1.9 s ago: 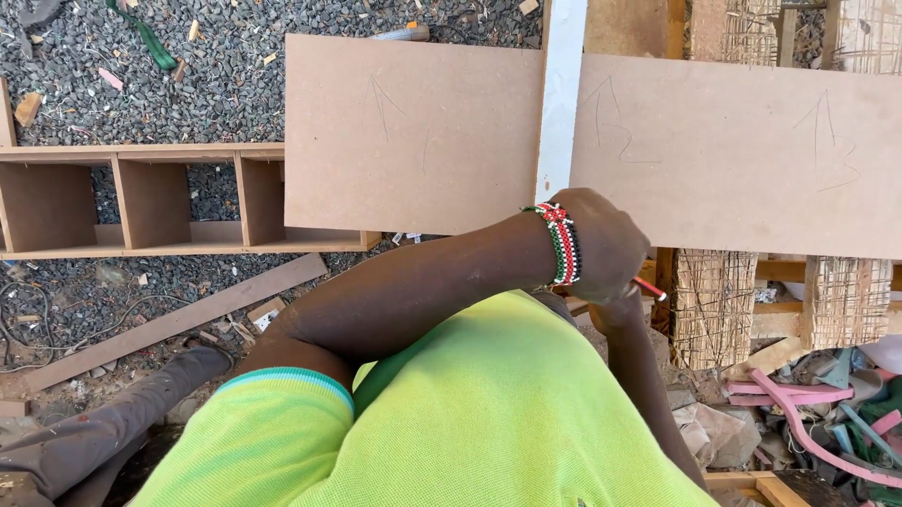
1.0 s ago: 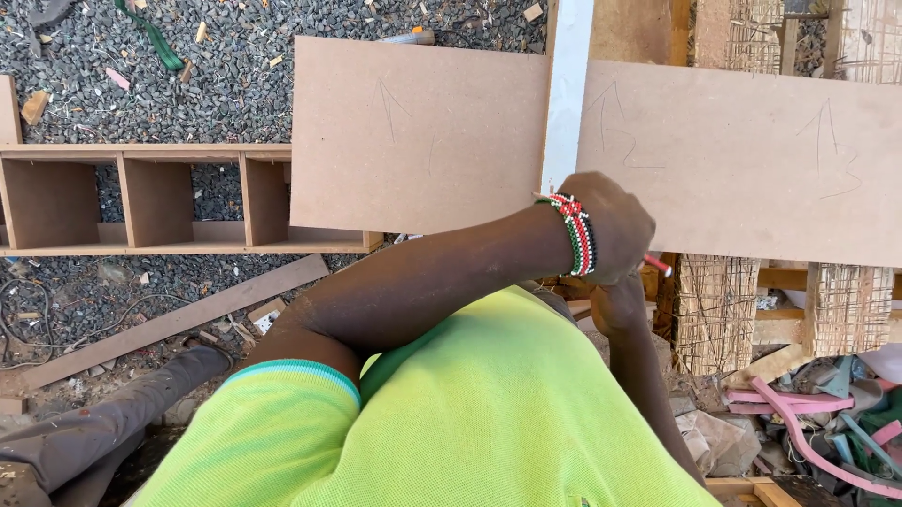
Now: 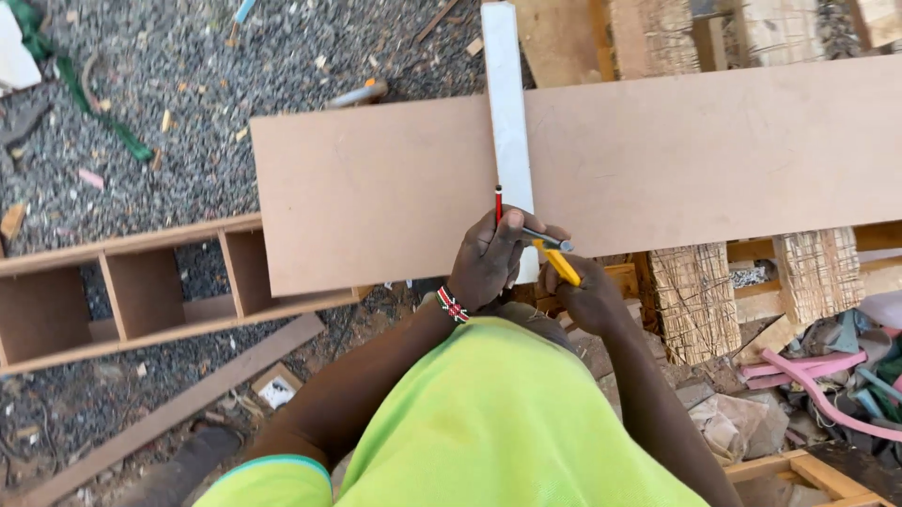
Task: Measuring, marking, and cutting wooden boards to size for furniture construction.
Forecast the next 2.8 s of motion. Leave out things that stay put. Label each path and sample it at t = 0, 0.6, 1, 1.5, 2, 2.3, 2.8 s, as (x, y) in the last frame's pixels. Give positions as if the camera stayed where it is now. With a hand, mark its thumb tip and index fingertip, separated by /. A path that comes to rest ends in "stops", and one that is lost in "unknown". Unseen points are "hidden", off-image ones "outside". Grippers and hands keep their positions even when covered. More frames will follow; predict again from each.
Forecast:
red pencil: (499, 208) (616, 204) (618, 234) (391, 258) (350, 471) outside (253, 493)
left hand: (513, 202)/(548, 218) (612, 216)/(601, 222) (620, 248)/(603, 254) (411, 259)/(405, 260) (365, 470)/(371, 468) outside (260, 496)/(272, 488)
right hand: (562, 292)/(545, 289) (566, 298)/(550, 295) (565, 271)/(561, 289) (554, 342)/(547, 334) (494, 385)/(487, 381) (435, 423)/(431, 417) (332, 411)/(332, 411)

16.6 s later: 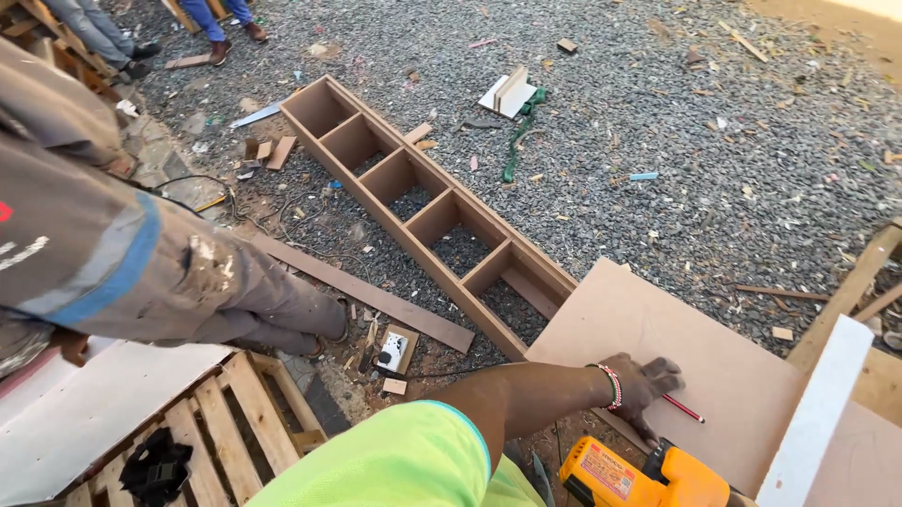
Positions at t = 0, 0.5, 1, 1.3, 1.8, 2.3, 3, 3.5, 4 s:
red pencil: (679, 406) (677, 410) (670, 420) (655, 414) (581, 440) (615, 462) (641, 417) (673, 391) (715, 400)
left hand: (657, 447)/(680, 382) (654, 451)/(674, 389) (645, 442)/(673, 393) (645, 452)/(650, 390) (579, 475)/(584, 452) (607, 481)/(602, 470) (644, 436)/(627, 439) (643, 420)/(656, 379) (661, 439)/(730, 409)

